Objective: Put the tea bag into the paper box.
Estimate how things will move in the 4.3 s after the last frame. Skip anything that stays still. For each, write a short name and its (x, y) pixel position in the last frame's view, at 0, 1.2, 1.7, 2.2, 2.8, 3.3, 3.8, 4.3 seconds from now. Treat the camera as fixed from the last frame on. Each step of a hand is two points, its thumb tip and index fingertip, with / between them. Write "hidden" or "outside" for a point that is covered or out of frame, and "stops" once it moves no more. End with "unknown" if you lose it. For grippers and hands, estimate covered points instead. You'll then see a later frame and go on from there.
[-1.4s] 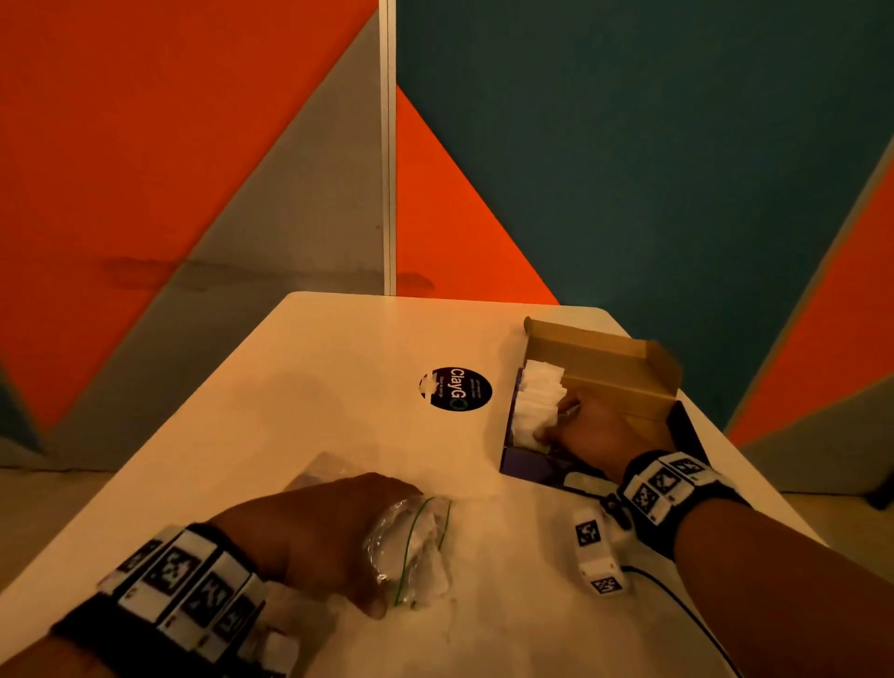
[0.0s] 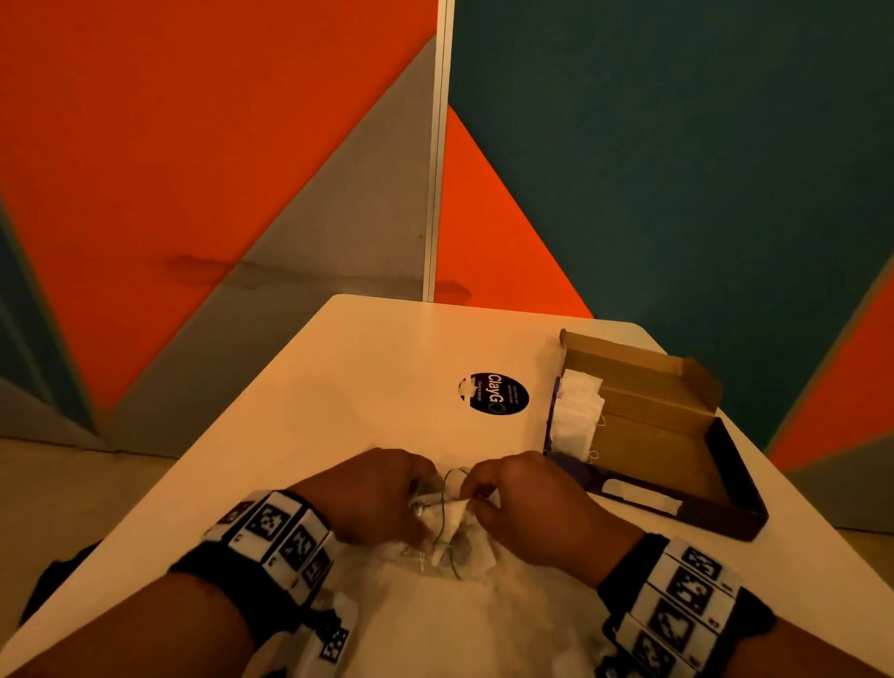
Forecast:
clear plastic zip bag: (430, 531) (446, 522) (470, 525) stops
white tea bag: (461, 514) (592, 492) (551, 466) (473, 466) (448, 448) (476, 459) (509, 448) (497, 441)
left hand: (435, 542)/(444, 497) (443, 588)/(455, 485) (574, 472)/(578, 460) (487, 436)/(470, 453) (445, 429)/(449, 438) (482, 444)/(486, 452) (510, 441)/(514, 433) (500, 432)/(489, 416)
right hand: (471, 499)/(457, 492) (598, 424)/(594, 407) (574, 407)/(567, 389) (614, 411)/(593, 405) (538, 448)/(531, 464) (495, 468)/(489, 454) (526, 445)/(514, 464) (533, 431)/(518, 424)

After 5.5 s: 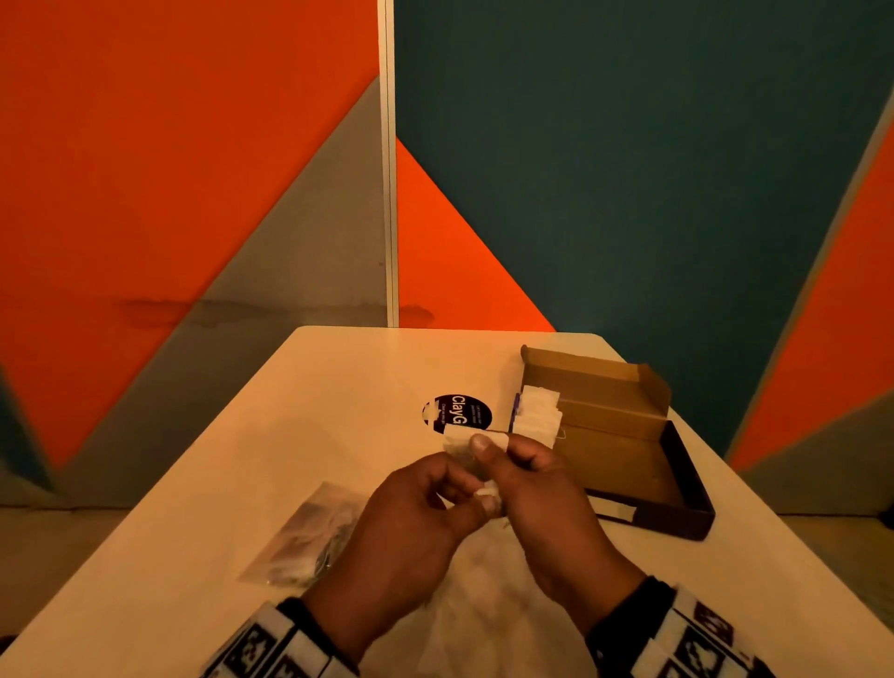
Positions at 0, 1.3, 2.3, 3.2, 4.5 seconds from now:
white tea bag: (472, 454) (436, 518) (415, 510) (471, 477) (525, 416)
left hand: (491, 497)/(483, 503) (454, 492)/(459, 489) (421, 483)/(423, 490) (456, 461)/(468, 450) (412, 460)/(390, 436)
right hand: (479, 435)/(468, 437) (459, 484)/(451, 492) (474, 477)/(468, 481) (466, 468)/(482, 401) (535, 430)/(556, 398)

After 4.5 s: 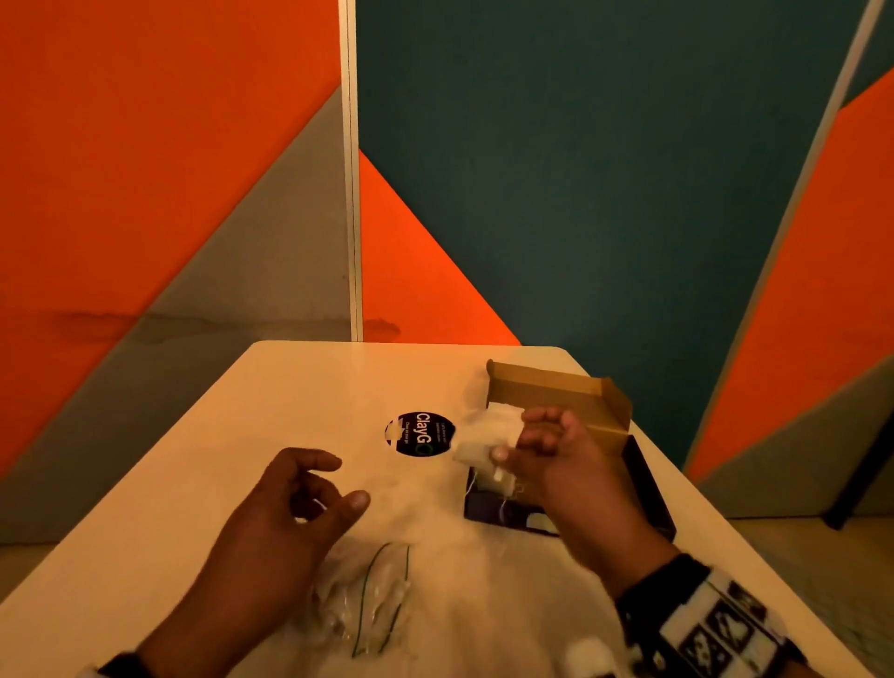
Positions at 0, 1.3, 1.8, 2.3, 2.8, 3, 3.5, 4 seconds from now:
clear plastic zip bag: (349, 594) (349, 594) (333, 618) (322, 604) (334, 596) (342, 597) (249, 590) (249, 590)
white tea bag: (485, 440) (495, 478) stops
white tea bag: hidden hidden hidden (370, 592) (411, 589) (446, 572) (433, 526) (426, 510)
left hand: (365, 491)/(342, 466) (318, 556)/(318, 551) (349, 676)/(362, 561) (334, 614)/(349, 565) (339, 611)/(354, 571) (339, 614)/(356, 557) (459, 526)/(444, 505) (423, 529)/(440, 491)
right hand: (496, 454)/(518, 419) (500, 494)/(516, 465) (401, 616)/(372, 570) (394, 576)/(376, 567) (417, 549)/(413, 526) (454, 530)/(451, 506) (466, 498)/(463, 481) (472, 507)/(471, 468)

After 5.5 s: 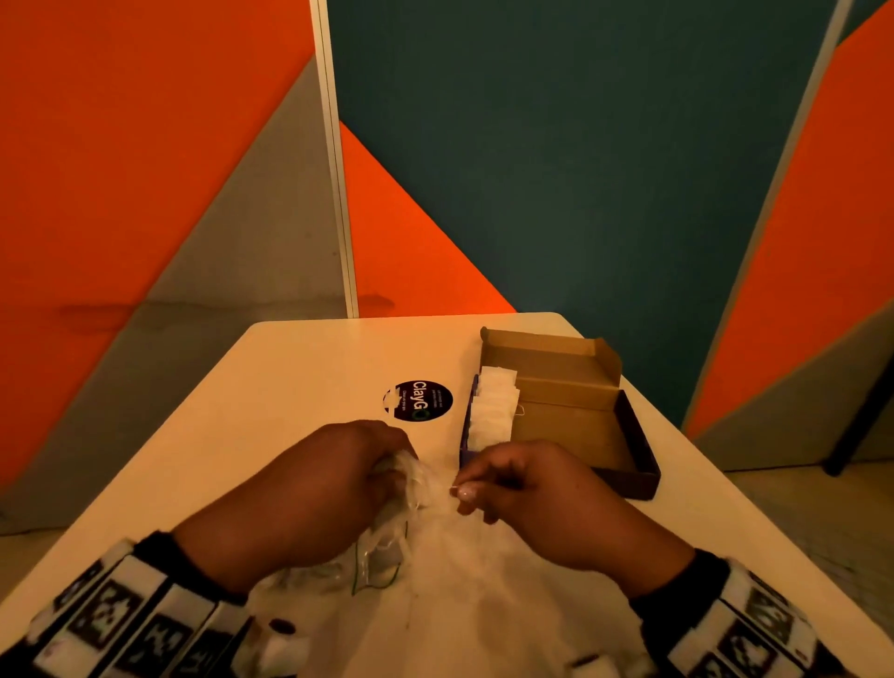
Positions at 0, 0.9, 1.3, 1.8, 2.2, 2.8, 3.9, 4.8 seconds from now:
white tea bag: (408, 486) (426, 499) (423, 499) (417, 500) (423, 513) (419, 496) (412, 506) (438, 478)
left hand: (395, 468)/(416, 473) (423, 488)/(438, 470) (428, 481)/(441, 456) (415, 496)/(430, 453) (417, 506)/(439, 445) (378, 468)/(403, 475) (409, 470)/(402, 472) (411, 452)/(430, 441)
right hand: (456, 480)/(449, 488) (475, 470)/(481, 434) (451, 486)/(415, 457) (475, 450)/(463, 451) (454, 459)/(447, 471) (467, 454)/(460, 468) (401, 510)/(401, 481) (449, 491)/(440, 516)

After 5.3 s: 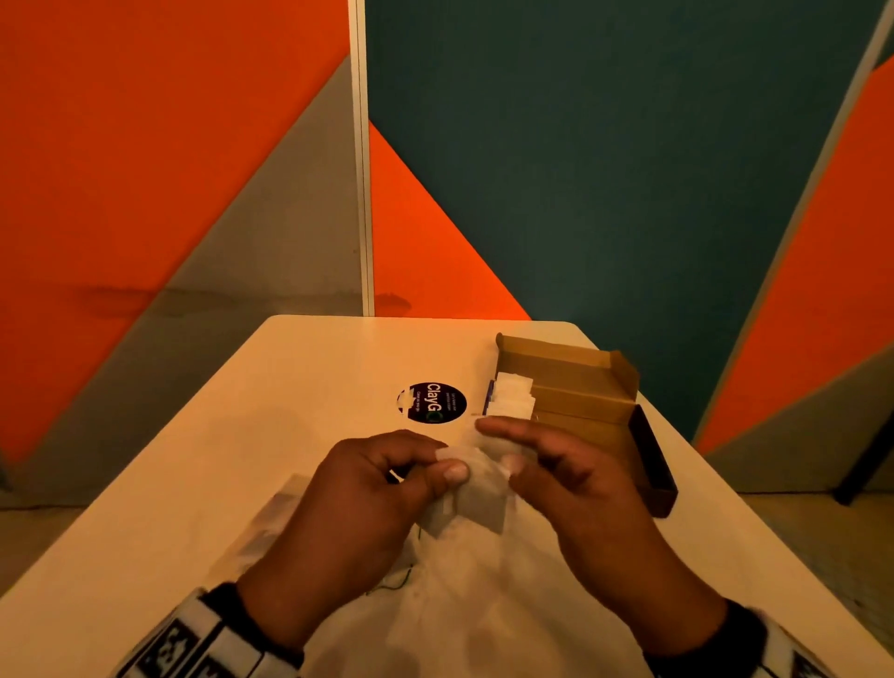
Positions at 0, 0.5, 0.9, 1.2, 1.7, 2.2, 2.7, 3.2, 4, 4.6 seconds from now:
white tea bag: (468, 489) (463, 499) (432, 497) (438, 513) (330, 470) (408, 538) (421, 553) (439, 552) (457, 491) (454, 499)
left hand: (460, 468)/(466, 473) (458, 459)/(459, 470) (428, 474)/(450, 384) (439, 479)/(490, 397) (329, 443)/(343, 457) (422, 509)/(430, 512) (424, 518)/(431, 519) (417, 531)/(427, 529) (439, 474)/(439, 466) (446, 479)/(445, 487)
right hand: (502, 458)/(482, 431) (499, 464)/(464, 456) (472, 472)/(451, 466) (454, 496)/(442, 499) (520, 492)/(520, 501) (456, 517)/(442, 516) (437, 534)/(426, 526) (456, 516)/(435, 517) (475, 487)/(477, 412) (462, 511)/(472, 434)

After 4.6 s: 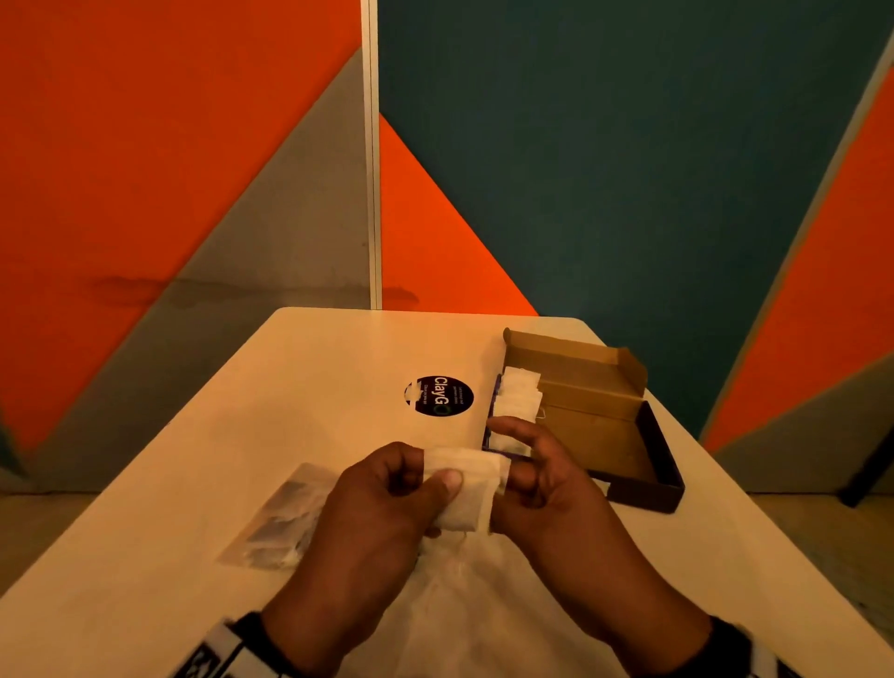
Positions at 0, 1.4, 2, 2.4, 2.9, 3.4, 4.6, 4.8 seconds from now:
clear plastic zip bag: (282, 520) (282, 520) (282, 520) (282, 520) (282, 520) (282, 520) (360, 550) (361, 550)
white tea bag: (464, 489) (516, 428) (511, 437) (512, 434) (510, 440) stops
left hand: (456, 469)/(455, 477) (353, 513)/(368, 512) (366, 528)/(360, 515) (367, 529)/(359, 515) (365, 536)/(359, 522) (366, 529)/(361, 509) (380, 581)/(368, 512) (377, 578)/(366, 514)
right hand: (472, 500)/(483, 425) (522, 436)/(515, 410) (529, 453)/(521, 443) (518, 446)/(521, 435) (540, 358)/(532, 375) (524, 369)/(539, 354) (420, 528)/(411, 528) (437, 517)/(427, 517)

